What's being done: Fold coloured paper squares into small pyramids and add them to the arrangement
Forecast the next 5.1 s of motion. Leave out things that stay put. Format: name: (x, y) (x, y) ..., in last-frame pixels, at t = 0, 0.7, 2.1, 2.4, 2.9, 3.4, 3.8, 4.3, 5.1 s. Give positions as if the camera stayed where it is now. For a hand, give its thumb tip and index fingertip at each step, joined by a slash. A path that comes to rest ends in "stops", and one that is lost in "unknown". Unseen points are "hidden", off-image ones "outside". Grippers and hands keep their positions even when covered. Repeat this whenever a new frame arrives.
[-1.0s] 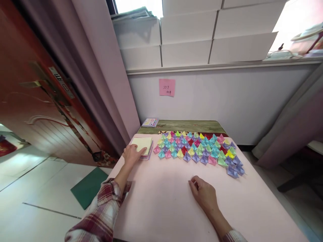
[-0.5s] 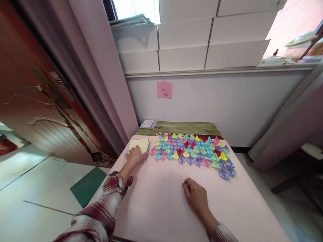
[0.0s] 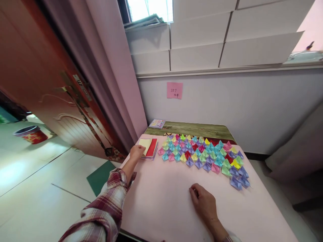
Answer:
pale yellow paper square: (144, 146) (182, 173) (182, 187) (186, 184) (186, 178) (180, 174) (185, 199) (185, 177) (184, 184)
left hand: (145, 148)/(144, 151) (181, 189)/(186, 189) (171, 193)/(177, 191) (175, 185)/(176, 183) (182, 177)/(179, 173) (184, 177)/(189, 180) (191, 196)/(192, 193) (173, 169)/(173, 169) (187, 190)/(188, 187)
right hand: (193, 189)/(192, 191) (195, 189)/(192, 175) (197, 198)/(186, 188) (194, 188)/(193, 189) (190, 186)/(194, 180) (177, 202)/(182, 179) (191, 183)/(192, 188) (193, 182)/(194, 184) (196, 197)/(193, 193)

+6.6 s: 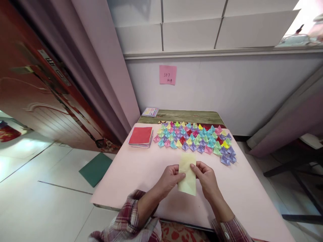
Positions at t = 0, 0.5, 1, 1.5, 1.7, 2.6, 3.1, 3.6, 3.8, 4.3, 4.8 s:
pale yellow paper square: (187, 175) (186, 176) (186, 179) (184, 182) (183, 178) (184, 184) (181, 167) (183, 169) (184, 168) (179, 160) (183, 166)
left hand: (189, 175)/(191, 173) (184, 167)/(184, 160) (186, 167)/(190, 164) (182, 163)/(185, 168) (176, 158)/(186, 167) (189, 171)/(187, 178) (179, 163)/(178, 164) (183, 170)/(183, 165) (182, 167)/(182, 163) (175, 160)/(175, 158) (179, 162)/(181, 163)
right hand: (191, 165)/(190, 167) (190, 165)/(190, 170) (191, 165)/(190, 170) (191, 165)/(191, 167) (192, 164)/(191, 162) (188, 164)/(189, 170) (188, 166)/(185, 165) (192, 164)/(188, 165) (192, 164)/(193, 158) (188, 170)/(198, 154) (185, 176)/(183, 168)

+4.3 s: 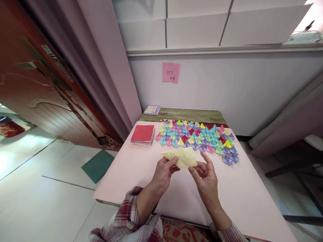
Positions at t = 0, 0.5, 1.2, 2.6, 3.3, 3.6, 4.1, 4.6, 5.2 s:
pale yellow paper square: (182, 158) (185, 164) (182, 163) (194, 173) (187, 167) (186, 170) (186, 173) stops
left hand: (178, 158)/(178, 156) (182, 160)/(184, 161) (184, 163)/(183, 161) (192, 176)/(190, 181) (187, 167)/(187, 169) (183, 164)/(183, 166) (183, 166)/(183, 168) (183, 167)/(183, 169) (185, 167)/(186, 170)
right hand: (191, 168)/(202, 153) (188, 173)/(186, 166) (197, 164)/(190, 166) (195, 168)/(194, 171) (189, 167)/(189, 168) (193, 167)/(188, 168) (187, 173)/(187, 176) stops

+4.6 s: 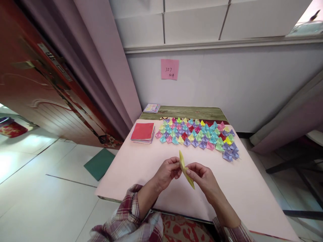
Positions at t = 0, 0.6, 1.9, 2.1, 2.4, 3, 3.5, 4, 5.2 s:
pale yellow paper square: (186, 170) (187, 170) (196, 173) (197, 174) (195, 172) (187, 167) (186, 161) (184, 161) (184, 163)
left hand: (182, 163)/(182, 165) (184, 164)/(185, 167) (185, 173)/(190, 164) (185, 174)/(193, 166) (184, 174)/(191, 167) (190, 170)/(192, 174) (183, 158)/(182, 160) (180, 160)/(180, 159) (182, 166)/(181, 157)
right hand: (186, 170)/(185, 171) (187, 170)/(185, 172) (191, 172)/(190, 169) (190, 171)/(191, 168) (192, 170)/(191, 164) (190, 165)/(190, 168) (190, 157)/(189, 156) (190, 161)/(189, 156) (189, 168)/(187, 169)

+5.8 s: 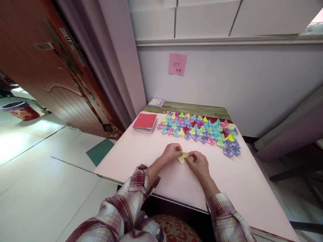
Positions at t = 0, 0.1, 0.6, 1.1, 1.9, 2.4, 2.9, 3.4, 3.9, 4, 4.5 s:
pale yellow paper square: (183, 157) (184, 156) (184, 158) (185, 156) (183, 157) (182, 160) (188, 155) (192, 153) (194, 151) (195, 151) (193, 154)
left hand: (180, 155)/(182, 153) (181, 154)/(183, 153) (179, 157)/(182, 160) (181, 156)/(179, 158) (182, 156)/(178, 156) (181, 156)/(178, 156) (187, 153)/(183, 151) (193, 150)/(189, 151) (198, 151)/(193, 155) (200, 152)/(195, 156) (196, 148)/(190, 152)
right hand: (187, 158)/(188, 156) (187, 158)/(188, 155) (192, 160)/(188, 159) (190, 157)/(190, 159) (184, 155)/(188, 153) (183, 156)/(186, 158) (190, 149)/(193, 151) (195, 148)/(193, 150) (198, 147)/(196, 150) (199, 147)/(197, 151) (196, 148)/(194, 152)

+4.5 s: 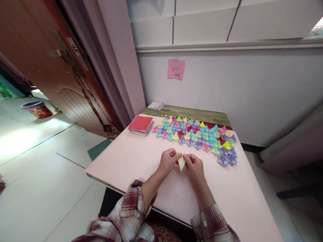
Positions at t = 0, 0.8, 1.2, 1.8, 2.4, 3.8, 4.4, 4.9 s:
pale yellow paper square: (181, 161) (185, 157) (185, 156) (177, 159) stops
left hand: (184, 155)/(179, 158) (181, 158)/(180, 158) (182, 160)/(180, 158) (178, 155)/(175, 160) (178, 158)/(179, 161) (178, 161)/(173, 153) (180, 161)/(179, 163) (175, 161)/(179, 162)
right hand: (185, 155)/(184, 159) (190, 154)/(189, 155) (190, 154)/(189, 155) (182, 157)/(181, 157) (181, 160)/(178, 159) (179, 162)/(180, 160) (181, 161)/(179, 158) (183, 163)/(178, 162)

